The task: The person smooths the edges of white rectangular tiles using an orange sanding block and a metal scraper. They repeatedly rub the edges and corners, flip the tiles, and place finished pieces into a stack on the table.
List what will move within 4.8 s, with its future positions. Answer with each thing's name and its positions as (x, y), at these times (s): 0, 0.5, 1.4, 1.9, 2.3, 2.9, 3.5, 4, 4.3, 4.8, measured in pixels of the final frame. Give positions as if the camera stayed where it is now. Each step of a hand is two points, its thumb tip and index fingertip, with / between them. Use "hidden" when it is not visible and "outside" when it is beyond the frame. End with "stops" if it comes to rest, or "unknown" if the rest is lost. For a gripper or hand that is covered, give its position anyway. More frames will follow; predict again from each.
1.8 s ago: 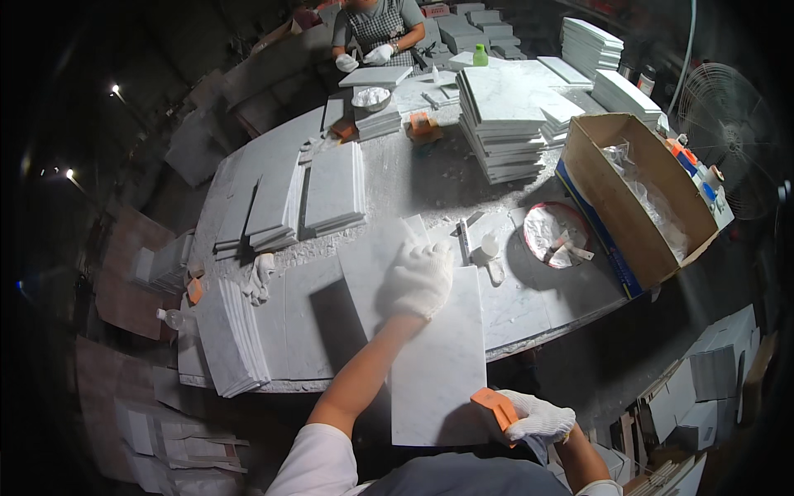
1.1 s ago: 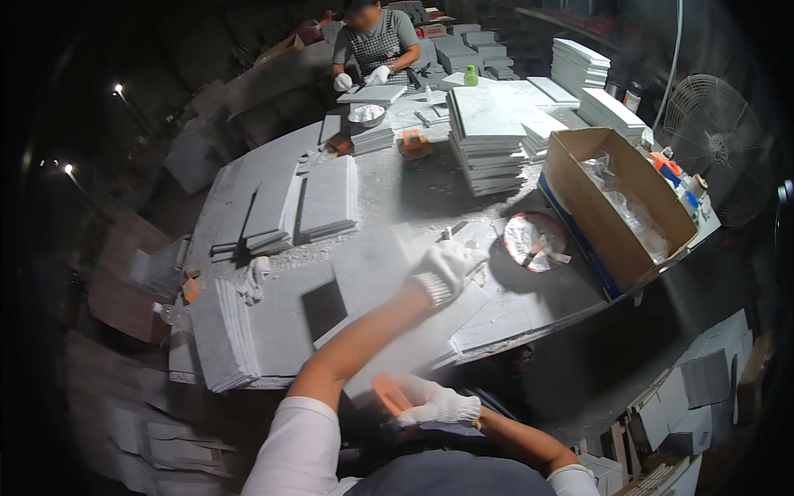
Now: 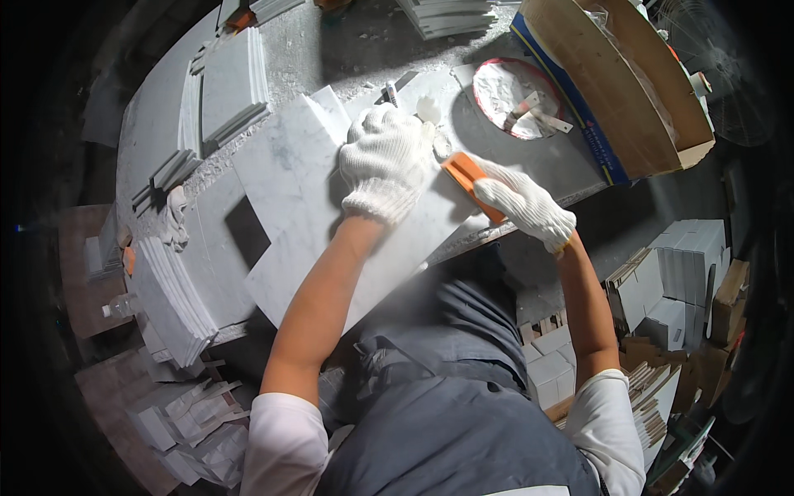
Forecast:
orange sanding block: (475, 186) (477, 187) (467, 178) (485, 195) (480, 192) (484, 194) (464, 173) (507, 198) (545, 226) (461, 245)
left hand: (422, 136)/(396, 135) (423, 132)/(400, 129) (418, 135)/(403, 129) (417, 136)/(401, 131) (423, 141)/(408, 136) (425, 137)/(413, 131) (415, 134)/(400, 128) (413, 126)/(382, 127) (425, 131)/(394, 132) (426, 128)/(395, 130)
right hand: (475, 187)/(465, 165) (479, 193)/(475, 167) (476, 193)/(470, 163) (479, 195)/(480, 173) (482, 198)/(478, 163) (479, 194)/(480, 163) (471, 193)/(482, 145) (514, 224)/(518, 169) (543, 224)/(561, 201) (440, 245)/(483, 205)

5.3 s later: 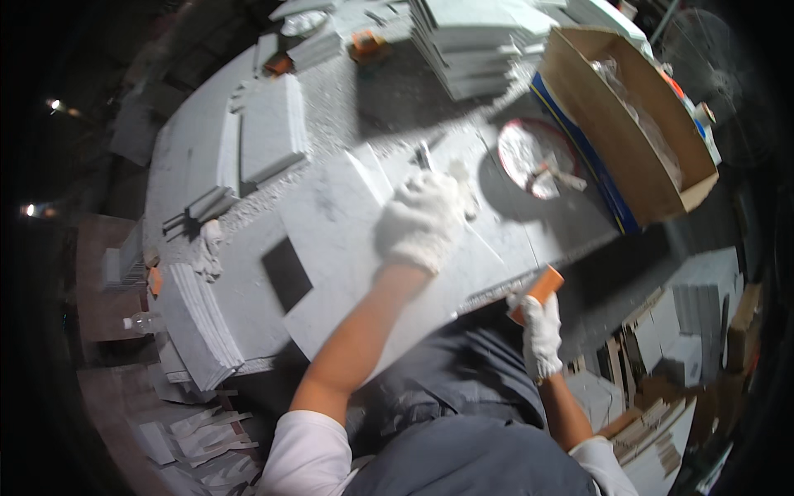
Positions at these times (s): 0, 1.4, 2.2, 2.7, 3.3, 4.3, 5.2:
orange sanding block: (536, 294) (521, 234) stops
left hand: (451, 195)/(436, 197) (457, 202)/(447, 199) (460, 202)/(449, 196) (460, 199)/(448, 196) (464, 196)/(451, 195) (461, 191)/(452, 197) (419, 185)/(403, 190)
right hand: (527, 301)/(528, 288) (524, 254)/(547, 229) (504, 297)/(501, 301) (497, 273)/(492, 267) (480, 341)/(478, 348) (369, 387)/(375, 397) (414, 392)/(414, 402)

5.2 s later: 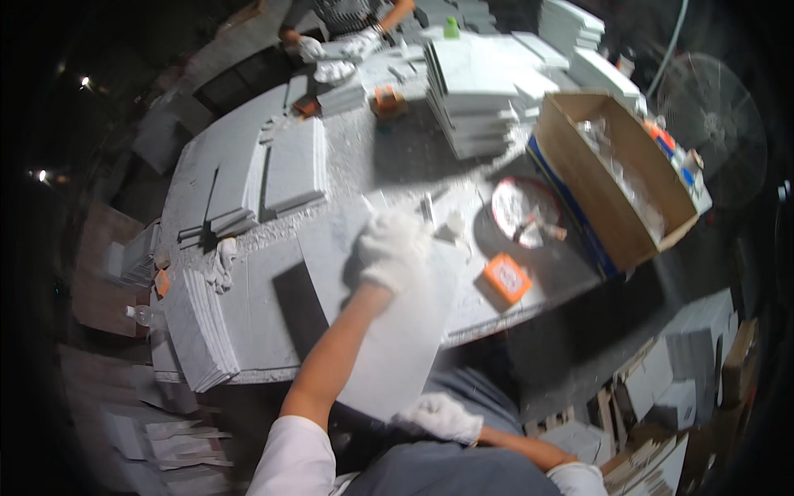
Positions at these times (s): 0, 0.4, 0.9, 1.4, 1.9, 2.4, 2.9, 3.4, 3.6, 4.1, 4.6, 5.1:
white rectangular marble tile: (397, 325) (394, 325) (402, 325) (414, 325) (416, 327) (418, 330) (416, 331) (418, 328) (414, 326) (406, 327) stops
small translucent plastic bottle: (454, 224) (454, 224) (454, 224) (454, 224) (454, 224) (457, 216) (457, 198) stops
left hand: (421, 230)/(406, 234) (409, 241)/(394, 218) (411, 231)/(406, 223) (411, 214)/(407, 224) (411, 196)/(409, 205) (405, 202)/(411, 201) (419, 199)/(412, 208) (419, 199)/(415, 202) (416, 194)/(411, 199) (424, 175)/(417, 197) (410, 177)/(404, 177) (417, 177)/(412, 176)
right hand: (400, 412)/(399, 423) (441, 402)/(439, 412) (455, 398)/(454, 410) (488, 301)/(485, 306) (461, 249)/(484, 231) (454, 224)/(465, 218) (455, 206)/(467, 202) (453, 222)/(466, 210) (468, 249)/(463, 254) (463, 253)/(458, 246) (419, 317)/(414, 301) (419, 323)/(418, 323)

